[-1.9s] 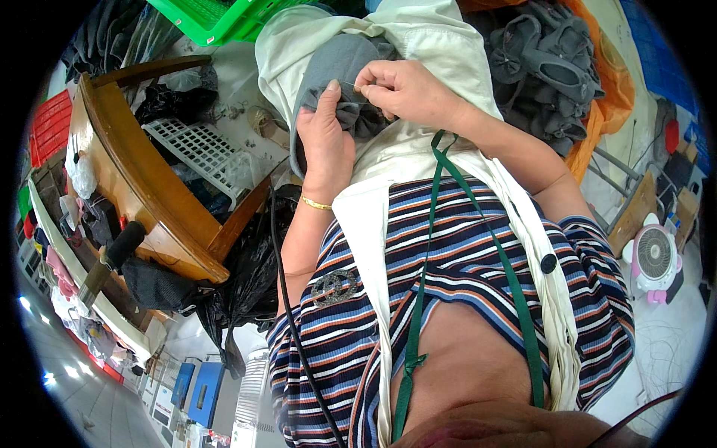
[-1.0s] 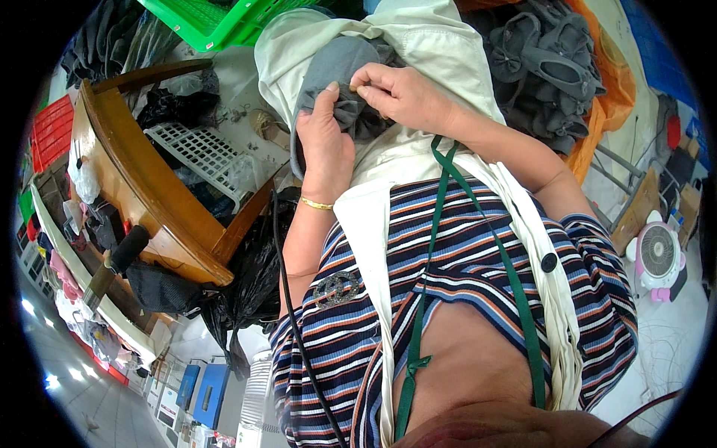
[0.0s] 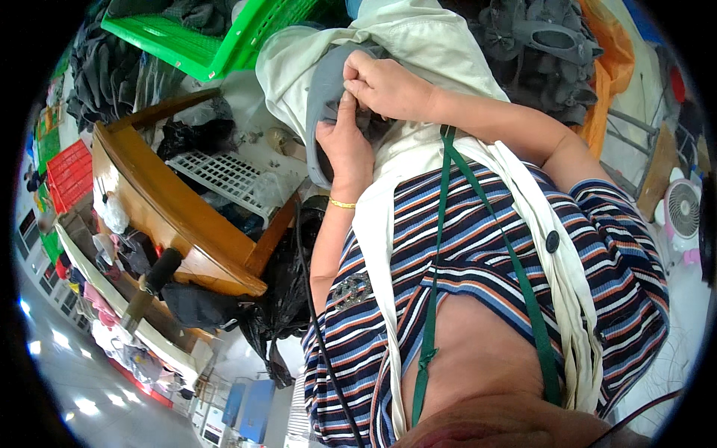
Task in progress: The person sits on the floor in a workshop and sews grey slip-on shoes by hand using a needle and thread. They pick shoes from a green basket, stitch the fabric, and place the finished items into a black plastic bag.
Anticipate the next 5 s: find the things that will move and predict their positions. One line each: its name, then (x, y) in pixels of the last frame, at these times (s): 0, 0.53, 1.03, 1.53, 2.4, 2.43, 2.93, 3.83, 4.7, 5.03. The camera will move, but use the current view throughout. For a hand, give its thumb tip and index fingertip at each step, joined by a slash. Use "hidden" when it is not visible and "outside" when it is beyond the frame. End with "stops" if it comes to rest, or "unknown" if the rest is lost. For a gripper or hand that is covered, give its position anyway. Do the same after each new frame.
grey slip-on shoe: (326, 95) (321, 96) (342, 46) (367, 65) (368, 65) (369, 66) (367, 63) (366, 62) (355, 70) (359, 68)
grey fabric bow: (354, 110) (343, 101) (373, 68) (364, 84) (368, 89) (368, 89) (372, 94) (375, 94) (387, 96) (395, 93)
sewing needle with thread: (352, 72) (367, 47) (383, 21) (395, 46) (409, 52) (411, 50) (392, 93) (389, 98) (395, 102) hidden
left hand: (350, 93)/(350, 85) (361, 89)/(358, 93) (386, 80)/(381, 67) (385, 89)/(367, 89) (375, 103)/(379, 97) (375, 102)/(380, 98) (370, 101)/(384, 98) (370, 101)/(384, 99) (382, 106)/(383, 104) (391, 107)/(391, 103)
right hand: (347, 85)/(355, 74) (347, 78)/(347, 73) (389, 31)/(388, 39) (402, 45)/(400, 52) (419, 51)/(417, 50) (419, 53)/(419, 51) (412, 98)/(405, 93) (409, 102)/(398, 97) (402, 105)/(396, 107) (406, 106)/(402, 107)

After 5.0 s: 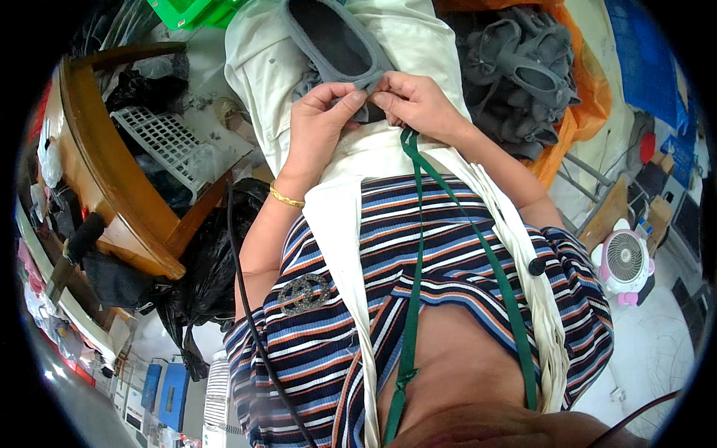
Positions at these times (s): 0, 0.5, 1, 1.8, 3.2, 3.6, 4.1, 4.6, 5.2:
grey fabric bow: (367, 83) (372, 77) (383, 79) (391, 87) (390, 87) (387, 90) (348, 81) (338, 98) (356, 109)
sewing needle with thread: hidden hidden hidden hidden hidden (393, 52) (357, 62) (363, 64) (372, 67)
left hand: (360, 96)/(360, 92) (368, 94)/(365, 72) (374, 91)/(371, 86) (378, 98)/(379, 93) (380, 103)/(381, 101) (377, 101)/(375, 100) (341, 88)/(339, 84) (349, 101)/(348, 90) (340, 118)/(343, 108)
right hand: (374, 99)/(369, 99) (377, 97)/(371, 95) (387, 95)/(378, 92) (397, 100)/(385, 98) (383, 97)/(381, 84) (400, 68)/(387, 55) (362, 66)/(357, 63) (362, 114)/(361, 111) (380, 73)/(372, 88)

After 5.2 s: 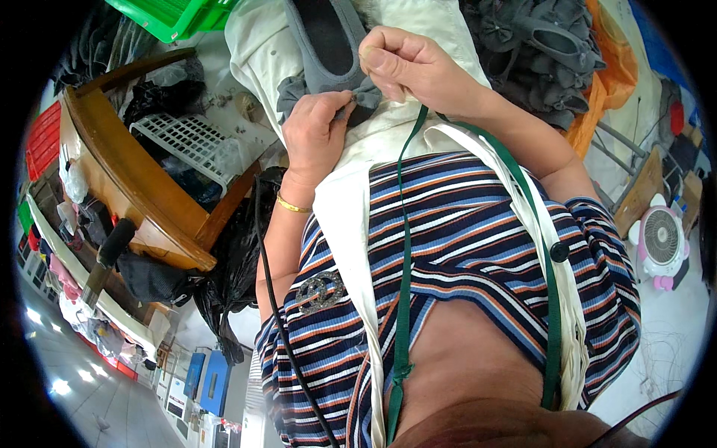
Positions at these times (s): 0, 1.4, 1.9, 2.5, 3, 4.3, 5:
grey slip-on shoe: (330, 50) (333, 54) (325, 52) (318, 33) (314, 55) (333, 58) (333, 58)
grey fabric bow: (361, 97) (360, 97) (355, 99) (346, 106) (352, 103) (343, 102) (343, 100)
sewing needle with thread: (361, 56) (355, 88) (341, 80) (324, 63) (307, 46) (347, 97) (348, 95)
left hand: (346, 109)/(346, 98) (348, 110)/(350, 101) (354, 105)/(354, 97) (344, 112)/(347, 99) (344, 111)/(339, 100) (339, 109)/(331, 104) (338, 108)/(332, 102)
right hand: (369, 60)/(366, 77) (373, 86)/(365, 81) (347, 84)/(350, 74) (321, 93)/(326, 83) (307, 43)/(314, 59) (364, 102)/(365, 98) (370, 102)/(368, 98)

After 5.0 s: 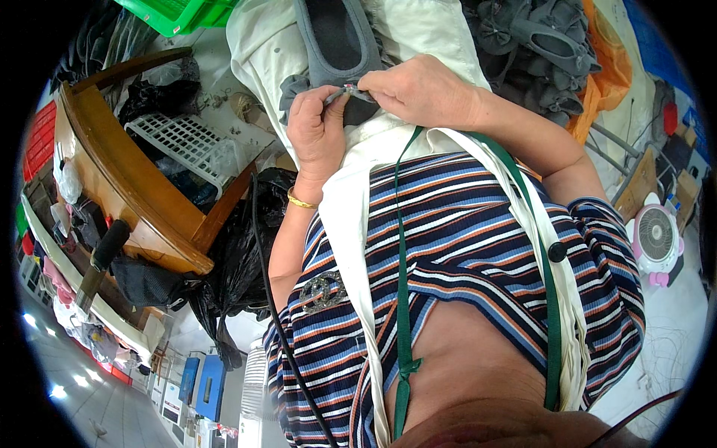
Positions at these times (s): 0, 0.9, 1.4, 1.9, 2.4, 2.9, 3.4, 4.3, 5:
grey slip-on shoe: (339, 49) (340, 49) (339, 48) (339, 48) (336, 35) (337, 29) (339, 38) (339, 31) (336, 48)
grey fabric bow: (348, 91) (349, 90) (350, 89) (349, 97) (356, 96) (346, 107) (359, 91) stops
sewing needle with thread: (354, 85) (354, 85) (351, 83) (350, 79) hidden hidden hidden hidden (335, 32)
left hand: (343, 99)/(337, 93) (343, 97)/(338, 92) (347, 98)/(341, 92) (349, 101)/(345, 91) (347, 104)/(351, 88) (345, 103)/(345, 94) (347, 106)/(350, 91) (356, 103)/(352, 91) (358, 104)/(354, 92)
right hand: (376, 93)/(373, 90) (374, 90)/(369, 89) (364, 90)/(366, 82) (354, 80)/(362, 73) (349, 74)/(355, 68) (326, 87)/(333, 81) (316, 61)/(328, 54) (300, 68)/(307, 60) (337, 36)/(354, 55)

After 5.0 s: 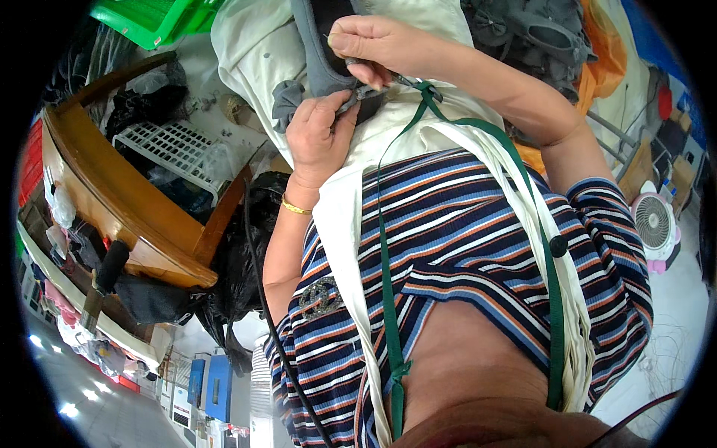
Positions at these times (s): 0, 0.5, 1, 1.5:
sewing needle with thread: (326, 37) (336, 44) (318, 59) (310, 30)
left hand: (352, 110)/(348, 98) (355, 110)/(348, 97) (352, 101)/(348, 92) (362, 107)/(326, 95)
right hand: (328, 41)/(347, 60) (344, 51)/(348, 62) (319, 61)/(327, 63) (313, 39)/(314, 45)

